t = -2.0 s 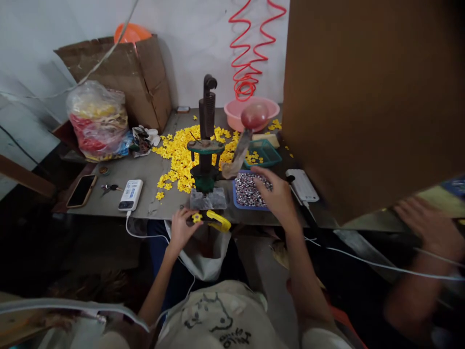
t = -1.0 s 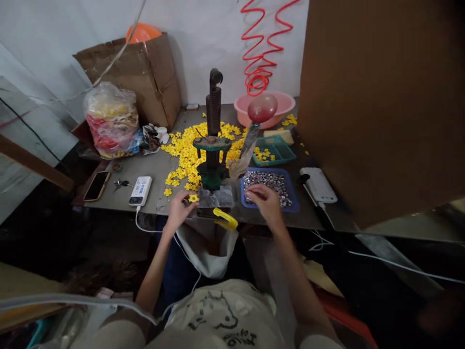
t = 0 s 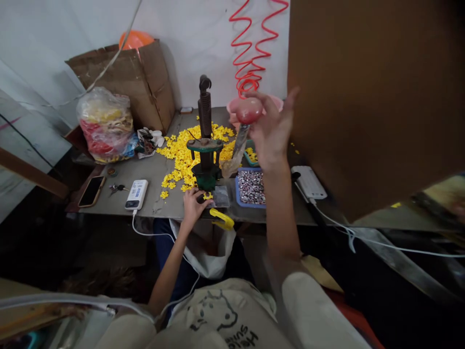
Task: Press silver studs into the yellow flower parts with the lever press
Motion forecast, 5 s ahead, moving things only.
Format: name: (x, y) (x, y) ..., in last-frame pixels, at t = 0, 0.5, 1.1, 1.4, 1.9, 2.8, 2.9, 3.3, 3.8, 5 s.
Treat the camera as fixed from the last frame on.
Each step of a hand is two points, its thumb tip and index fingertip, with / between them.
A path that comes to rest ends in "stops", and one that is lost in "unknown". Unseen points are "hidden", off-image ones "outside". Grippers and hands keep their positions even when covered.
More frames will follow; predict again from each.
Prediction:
press lever with red ball knob: (243, 130) (245, 157) (243, 129) (243, 129) (243, 129) (244, 162) (247, 204) (244, 129) stops
yellow flower part: (208, 196) (202, 204) hidden hidden hidden hidden hidden hidden hidden hidden
yellow flower part: hidden hidden hidden (177, 173) (203, 209) (208, 196) (207, 196) (204, 234) hidden hidden
left hand: (211, 200)/(206, 194) (207, 209)/(205, 203) (175, 177)/(176, 171) (182, 177)/(180, 171) (209, 213)/(205, 204) (208, 200)/(204, 194) (208, 198)/(204, 194) (205, 236)/(204, 225) (169, 178)/(164, 176) (209, 209)/(206, 202)
right hand: (291, 91)/(247, 105) (265, 168)/(249, 160) (253, 192)/(253, 190) (258, 186)/(259, 186) (205, 205)/(204, 206) (276, 119)/(245, 147) (254, 185)/(230, 199) (254, 190)/(254, 188) (254, 192)/(252, 191) (204, 203)/(203, 203)

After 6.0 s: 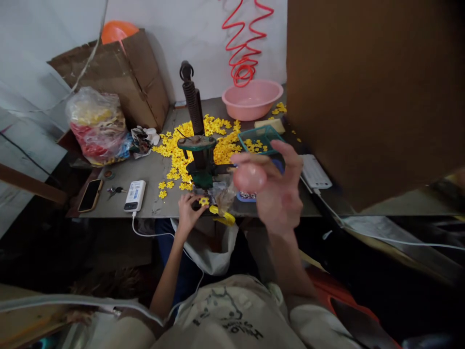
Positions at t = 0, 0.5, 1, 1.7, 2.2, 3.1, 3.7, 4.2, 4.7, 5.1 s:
press lever with red ball knob: (237, 186) (239, 121) stops
yellow flower part: hidden hidden hidden hidden hidden hidden (165, 187) (189, 192) (205, 199) (205, 201)
left hand: (206, 206)/(203, 200) (181, 192)/(183, 183) (177, 184)/(176, 176) (169, 189)/(174, 182) (189, 189)/(190, 182) (178, 188)/(178, 182) (162, 179)/(168, 176) (192, 195)/(189, 188) (207, 203)/(205, 195) (209, 204)/(207, 197)
right hand: (289, 186)/(263, 149) (254, 191)/(255, 186) (257, 181)/(253, 176) (252, 185)/(251, 180) (255, 184)/(255, 182) (257, 184)/(255, 182) (257, 181)/(256, 180) (253, 184)/(253, 185) (230, 187)/(226, 188) (207, 196)/(206, 198)

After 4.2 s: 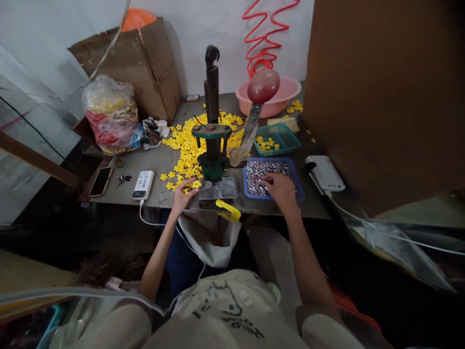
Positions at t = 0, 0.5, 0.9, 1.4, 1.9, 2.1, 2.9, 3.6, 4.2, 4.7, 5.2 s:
press lever with red ball knob: (255, 111) (255, 111) (255, 111) (255, 111) (244, 195) (254, 162) (256, 108) (256, 108) (250, 111) (246, 172) (249, 109)
yellow flower part: (197, 184) (212, 192) (212, 194) (213, 191) (214, 189) (210, 191) hidden hidden hidden hidden hidden
yellow flower part: hidden hidden hidden hidden hidden hidden (203, 200) (212, 199) (213, 188) (211, 192) hidden
left hand: (199, 187)/(196, 180) (214, 196)/(212, 188) (216, 197)/(214, 190) (215, 194)/(213, 187) (214, 190)/(212, 184) (211, 195)/(210, 189) (213, 203)/(208, 198) (219, 200)/(214, 193) (215, 190)/(210, 184) (212, 196)/(209, 191) (188, 197)/(186, 187)
right hand: (261, 181)/(261, 182) (238, 181)/(234, 182) (214, 189)/(213, 191) (245, 164)/(240, 170) (277, 166)/(240, 179) (286, 158)/(265, 155) (258, 178)/(256, 178) (214, 194)/(212, 196) (325, 56)/(262, 72) (296, 159)/(260, 157) (260, 183)/(258, 181)

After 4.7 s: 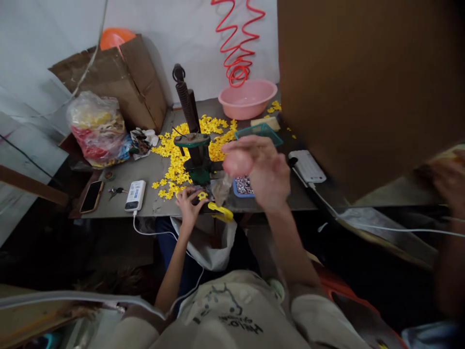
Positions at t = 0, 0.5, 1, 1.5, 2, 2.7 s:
press lever with red ball knob: (230, 174) (229, 115) stops
yellow flower part: hidden hidden (181, 199) (185, 201) (209, 203) (202, 192)
left hand: (204, 200)/(201, 195) (181, 203)/(178, 193) (183, 202)/(184, 195) (191, 204)/(185, 195) (215, 206)/(209, 196) (203, 194)/(200, 189)
right hand: (265, 161)/(236, 160) (249, 183)/(247, 181) (256, 173)/(255, 177) (251, 175)/(252, 177) (207, 199)/(208, 199) (276, 71)/(235, 80)

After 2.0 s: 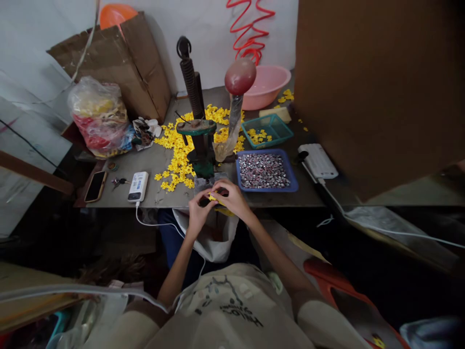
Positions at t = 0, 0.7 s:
yellow flower part: (212, 197) (205, 185)
left hand: (218, 200)/(213, 189) (206, 187)/(203, 182)
right hand: (210, 192)/(211, 193) (294, 45)/(246, 59)

